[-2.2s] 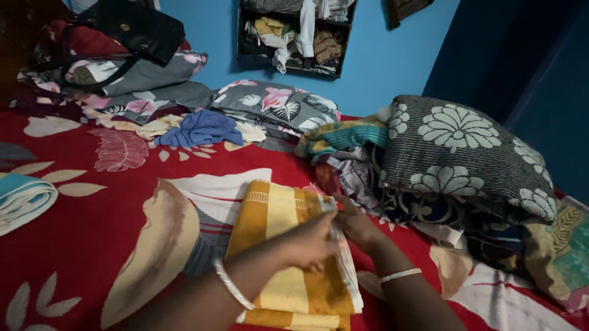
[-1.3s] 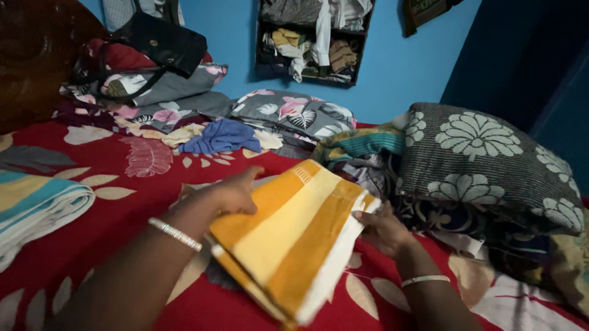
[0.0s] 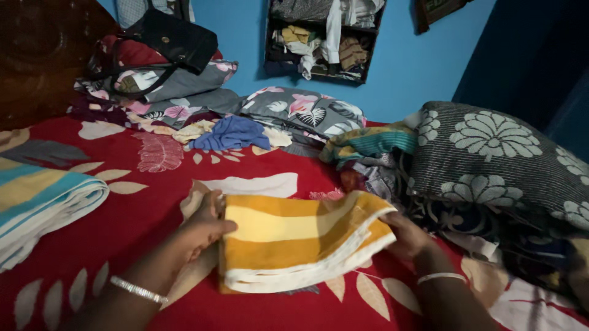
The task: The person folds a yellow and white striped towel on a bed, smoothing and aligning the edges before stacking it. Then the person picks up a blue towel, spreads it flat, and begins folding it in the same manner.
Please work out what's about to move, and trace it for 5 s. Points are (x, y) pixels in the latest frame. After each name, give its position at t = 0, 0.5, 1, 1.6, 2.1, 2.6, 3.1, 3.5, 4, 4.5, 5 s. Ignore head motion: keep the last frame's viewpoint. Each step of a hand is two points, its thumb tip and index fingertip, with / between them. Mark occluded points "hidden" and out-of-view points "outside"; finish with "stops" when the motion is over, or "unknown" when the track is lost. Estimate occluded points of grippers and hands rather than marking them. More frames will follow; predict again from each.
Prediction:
yellow and white striped towel: (299, 244) (308, 252) (308, 248) (312, 249) (312, 249) (306, 244) (304, 242) (306, 249) stops
left hand: (233, 225)/(218, 193) (248, 217)/(229, 196) (247, 221)/(235, 189) (313, 237)/(307, 215) (289, 227)/(272, 207) (314, 281)/(318, 259) (305, 274)/(301, 266) (318, 247)/(307, 218) (307, 249)/(299, 218) (314, 250)/(294, 218) (308, 251)/(295, 219)
right hand: (386, 217)/(370, 215) (375, 233)/(380, 224) (386, 234)/(389, 209) (320, 255)/(316, 230) (358, 264)/(352, 233) (380, 274)/(372, 261) (383, 291)/(373, 288) (376, 257)/(372, 254) (292, 237)/(294, 222) (341, 248)/(356, 234) (309, 223)/(323, 207)

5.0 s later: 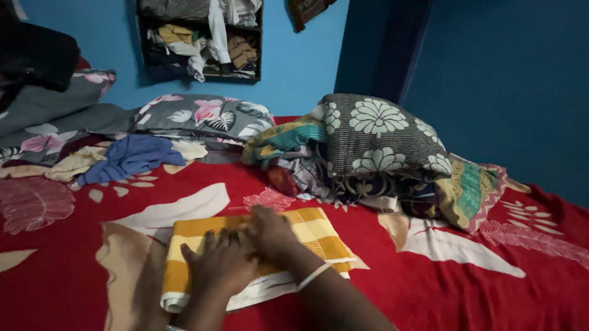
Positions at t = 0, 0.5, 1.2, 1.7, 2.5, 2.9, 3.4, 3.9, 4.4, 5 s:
left hand: (255, 257)/(234, 231) (260, 254)/(231, 230) (205, 244)/(175, 220) (275, 230)/(252, 214) (277, 233)/(256, 215) (234, 235)/(200, 222) (220, 220)/(214, 205) (251, 231)/(227, 216) (194, 233)/(165, 226) (190, 240)/(174, 239)
right hand: (246, 230)/(255, 210) (277, 239)/(275, 230) (292, 236)/(290, 229) (287, 234)/(286, 223) (286, 232)/(288, 218) (287, 232)/(290, 217) (288, 236)/(284, 228) (286, 234)/(287, 220) (287, 231)/(292, 215) (244, 262)/(252, 232)

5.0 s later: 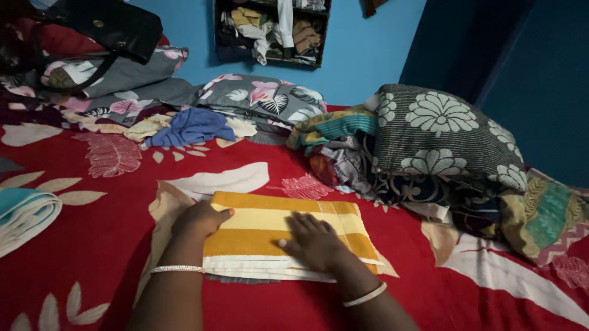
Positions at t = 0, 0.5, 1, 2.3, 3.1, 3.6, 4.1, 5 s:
yellow and white striped towel: (287, 234) (283, 236) (286, 236) (272, 187) (298, 202) (292, 208) (292, 246) (285, 242)
left hand: (234, 212)/(221, 209) (235, 212)/(219, 210) (235, 212)/(219, 202) (217, 183)/(199, 168) (187, 185)/(233, 167) (234, 201)/(223, 171) (231, 229)/(212, 196) (289, 235)/(272, 211)
right hand: (279, 242)/(291, 216) (321, 228)/(337, 213) (278, 240)/(284, 216) (313, 212)/(317, 180) (355, 194)/(344, 183) (408, 198)/(368, 178) (360, 213)/(355, 202) (291, 237)/(290, 216)

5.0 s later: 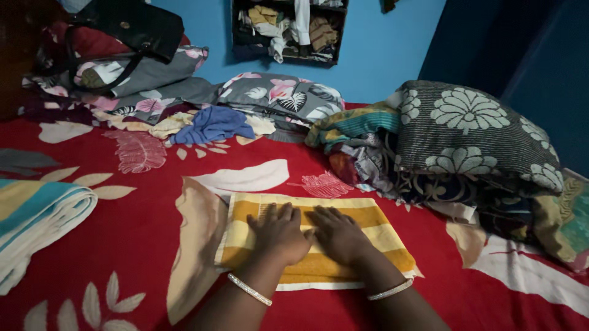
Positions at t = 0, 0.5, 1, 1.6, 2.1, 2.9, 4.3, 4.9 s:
left hand: (312, 232)/(294, 208) (284, 222)/(260, 205) (308, 224)/(304, 201) (302, 217)/(281, 206) (321, 200)/(314, 170) (294, 198)/(284, 195) (298, 185)/(303, 177) (303, 221)/(302, 216)
right hand: (313, 234)/(311, 213) (334, 227)/(348, 209) (312, 234)/(308, 212) (323, 228)/(324, 211) (328, 221)/(332, 201) (329, 213)/(340, 201) (337, 205)/(334, 199) (336, 206)/(332, 202)

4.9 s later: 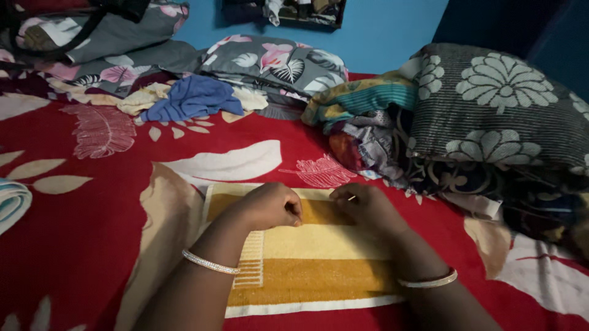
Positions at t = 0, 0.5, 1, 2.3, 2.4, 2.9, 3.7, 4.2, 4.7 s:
yellow and white striped towel: (304, 246) (304, 246) (304, 246) (304, 246) (304, 246) (304, 246) (304, 246) (304, 246) (328, 233)
left hand: (297, 225)/(296, 217) (314, 204)/(312, 202) (374, 172)/(369, 170) (307, 199)/(283, 189) (302, 195)/(276, 188) (300, 192)/(274, 184) (312, 206)/(291, 194) (269, 195)/(241, 185) (262, 182)/(246, 159)
right hand: (338, 205)/(334, 199) (323, 209)/(320, 203) (329, 202)/(327, 190) (329, 219)/(334, 197) (333, 220)/(334, 199) (328, 224)/(327, 207) (310, 215)/(306, 199) (344, 226)/(338, 202) (373, 203)/(387, 174)

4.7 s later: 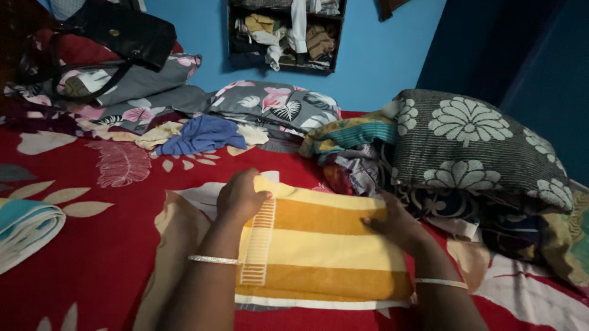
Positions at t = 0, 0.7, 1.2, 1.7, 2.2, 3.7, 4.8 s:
yellow and white striped towel: (322, 246) (309, 255) stops
left hand: (266, 204)/(253, 184) (313, 225)/(300, 211) (311, 218)/(299, 208) (295, 210)/(272, 204) (320, 214)/(305, 204) (322, 206)/(307, 185) (303, 215)/(284, 198)
right hand: (363, 223)/(375, 198) (319, 233)/(320, 215) (320, 238)/(327, 219) (337, 235)/(344, 218) (322, 230)/(322, 211) (331, 219)/(343, 196) (372, 235)/(376, 219)

